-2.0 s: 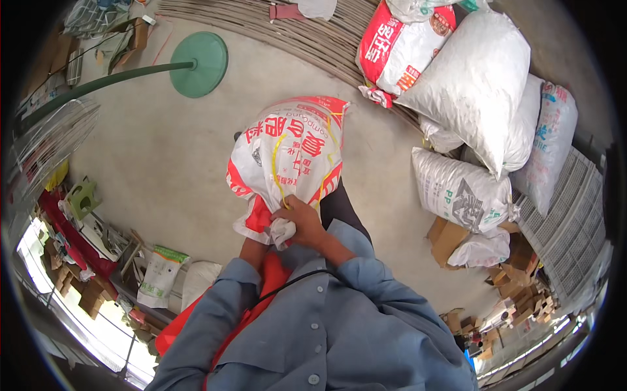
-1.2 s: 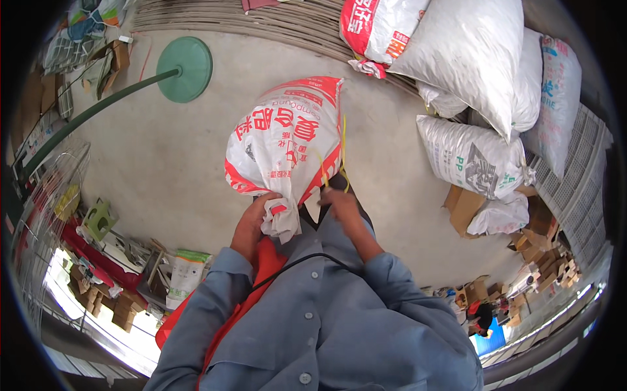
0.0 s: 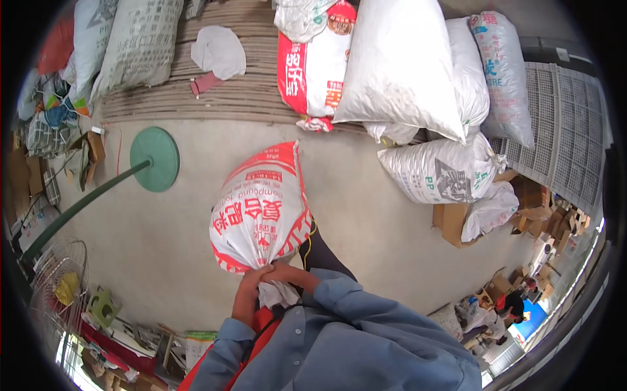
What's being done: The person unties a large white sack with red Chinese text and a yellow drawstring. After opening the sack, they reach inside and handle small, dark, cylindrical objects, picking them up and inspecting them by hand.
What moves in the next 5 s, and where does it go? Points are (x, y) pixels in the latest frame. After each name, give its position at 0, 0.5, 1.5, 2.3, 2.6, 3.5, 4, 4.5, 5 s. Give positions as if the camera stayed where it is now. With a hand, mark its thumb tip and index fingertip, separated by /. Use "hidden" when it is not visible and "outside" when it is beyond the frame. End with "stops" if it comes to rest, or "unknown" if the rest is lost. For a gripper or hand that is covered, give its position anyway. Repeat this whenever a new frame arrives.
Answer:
yellow tie string: (310, 242) (315, 241) (312, 242) (205, 229) (218, 224) (261, 264) (255, 269) (265, 264) (267, 262)
left hand: (270, 267)/(271, 266) (270, 282)/(271, 268) (266, 268)/(268, 265) (254, 273)/(238, 265) (255, 276)/(243, 268) (257, 269)/(262, 266) (264, 270)/(272, 267) (252, 269)/(259, 266) (241, 267)/(243, 268)
right hand: (259, 277)/(259, 269) (275, 269)/(274, 268) (276, 270)/(275, 269) (208, 274)/(211, 272) (215, 280)/(216, 279) (293, 269)/(292, 270) (273, 264)/(261, 266) (290, 243)/(291, 249) (306, 227)/(309, 233)

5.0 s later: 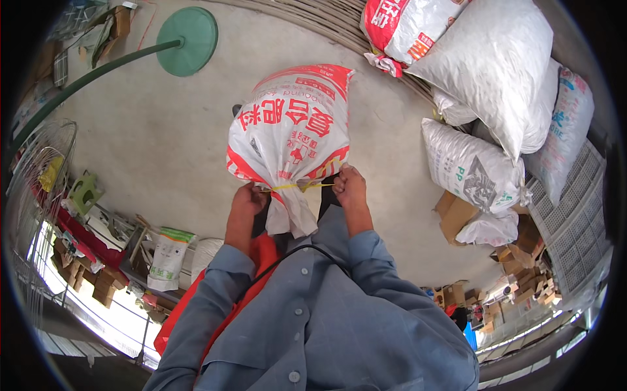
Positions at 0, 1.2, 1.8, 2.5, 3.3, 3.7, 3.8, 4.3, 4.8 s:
yellow tie string: (286, 186) (253, 176) (250, 156) (262, 175) (254, 158) (262, 172) (265, 173) (268, 176) (273, 179)
left hand: (252, 182)/(254, 183) (242, 164)/(247, 177) (252, 166)/(250, 158) (253, 169)/(258, 165) (263, 172)/(264, 175) (264, 170)/(263, 174) (263, 170)/(260, 174) (244, 160)/(255, 170) (239, 153)/(246, 170)
right hand: (345, 164)/(346, 172) (267, 178)/(266, 174) (262, 172)/(270, 174) (266, 158)/(273, 164) (269, 176)/(272, 170) (281, 165)/(287, 162) (282, 162)/(289, 161) (284, 154)/(285, 168) (292, 149)/(292, 167)

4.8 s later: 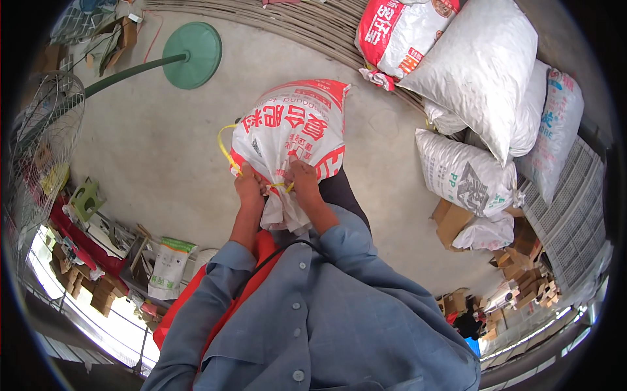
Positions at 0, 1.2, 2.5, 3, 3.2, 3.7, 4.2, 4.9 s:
yellow tie string: (275, 185) (267, 152) (272, 179) (270, 181) (263, 181) (267, 181) (272, 176) (275, 176)
left hand: (245, 161)/(251, 177) (273, 181)/(274, 174) (269, 182)/(268, 174) (271, 188)/(272, 187) (269, 185)/(270, 186) (266, 182)/(262, 177) (264, 176)/(262, 178) (253, 176)/(253, 184)
right hand: (292, 158)/(293, 174) (268, 130)/(259, 145) (277, 172)/(277, 169) (286, 182)/(282, 169) (274, 183)/(268, 173) (270, 186)/(270, 178) (282, 176)/(280, 170) (306, 182)/(308, 172)

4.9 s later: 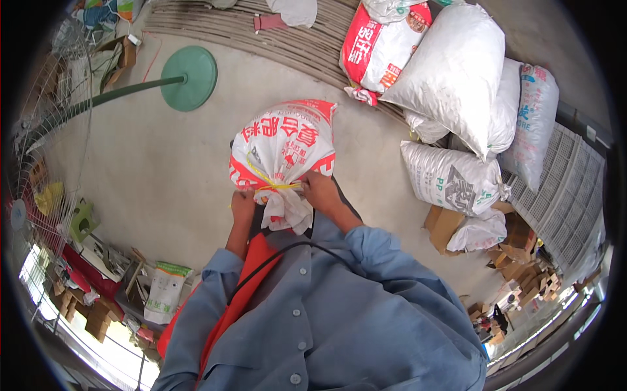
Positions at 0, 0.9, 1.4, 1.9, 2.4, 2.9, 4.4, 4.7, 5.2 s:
white fertilizer sack with red Chinese text: (284, 149) (275, 83) (268, 36) (271, 30) (262, 45) (272, 1) outside stops
yellow tie string: (274, 186) (220, 81) (248, 45) (248, 22) (222, 60) outside (265, 30) stops
red and white feed sack with orange text: (382, 51) (382, 51) (382, 51) (382, 51) (382, 51) (382, 51) (382, 51) (377, 49) (369, 52)
left hand: (253, 187)/(252, 196) (228, 95)/(239, 93) (241, 13)/(248, 15) outside (217, 29)/(226, 33) outside (204, 72)/(208, 79) (203, 125)/(205, 133) (204, 145)/(204, 151)
right hand: (303, 189)/(305, 180) (247, 108)/(243, 119) (252, 21)/(250, 30) outside/(264, 2) (223, 22)/(234, 37) outside (282, 61)/(284, 64) (352, 95)/(371, 101) (350, 92)/(353, 92)

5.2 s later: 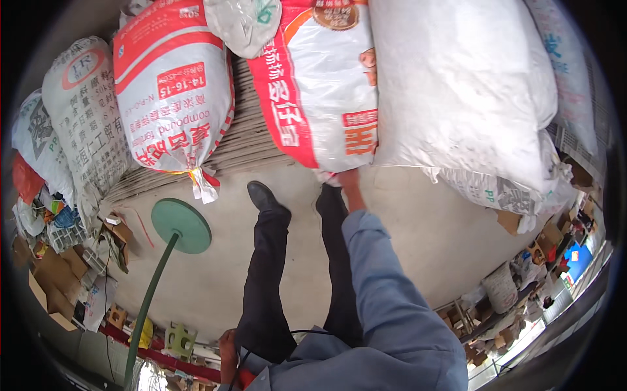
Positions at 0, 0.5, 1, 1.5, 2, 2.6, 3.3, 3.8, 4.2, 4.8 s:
red and white feed sack with orange text: (318, 88) (189, 141) (211, 293) (239, 291) (311, 335) (298, 237) (301, 236) (295, 235) (298, 237) (300, 237)
large white sack with black and green PP print: (456, 86) (456, 86) (456, 86) (456, 86) (456, 86) (361, 43) (362, 41) (358, 41) stops
left hand: (234, 333)/(238, 331) (205, 339)/(214, 336) (196, 352)/(204, 348) (212, 355)/(221, 352) (242, 362)/(236, 335) (251, 350)/(249, 337) stops
right hand: (332, 161)/(336, 152) (216, 261)/(213, 243) (221, 247)/(182, 269) (237, 270)/(223, 268) (271, 344)/(279, 338) (359, 119)/(374, 128) (357, 134)/(364, 139) (363, 137)/(361, 140) (359, 135)/(361, 135) (343, 135)/(348, 145)

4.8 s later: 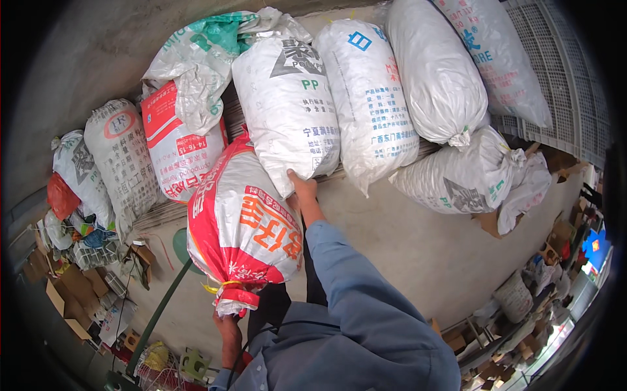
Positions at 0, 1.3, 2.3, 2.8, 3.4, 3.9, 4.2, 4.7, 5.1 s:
red and white feed sack with orange text: (245, 220) (218, 255) (216, 248) (218, 248) (215, 251) (214, 248) (203, 257) (211, 252) (214, 249)
yellow tie string: (220, 286) (226, 284) (224, 274) (231, 272) (231, 276) (234, 276) (224, 284) (212, 316) (217, 239)
left hand: (228, 305)/(227, 295) (246, 323)/(247, 316) (220, 286)/(226, 295) (242, 290)/(247, 300) (246, 292)/(248, 298) (248, 294)/(246, 301) (238, 310)/(238, 316) outside (190, 314)/(185, 301)
right hand: (292, 172)/(301, 178) (243, 288)/(253, 261) (243, 272)/(234, 257) (238, 249)/(237, 243) (232, 262)/(233, 241) (242, 261)/(243, 257) (236, 258)/(235, 253) (231, 261)/(227, 255) (241, 273)/(242, 262)

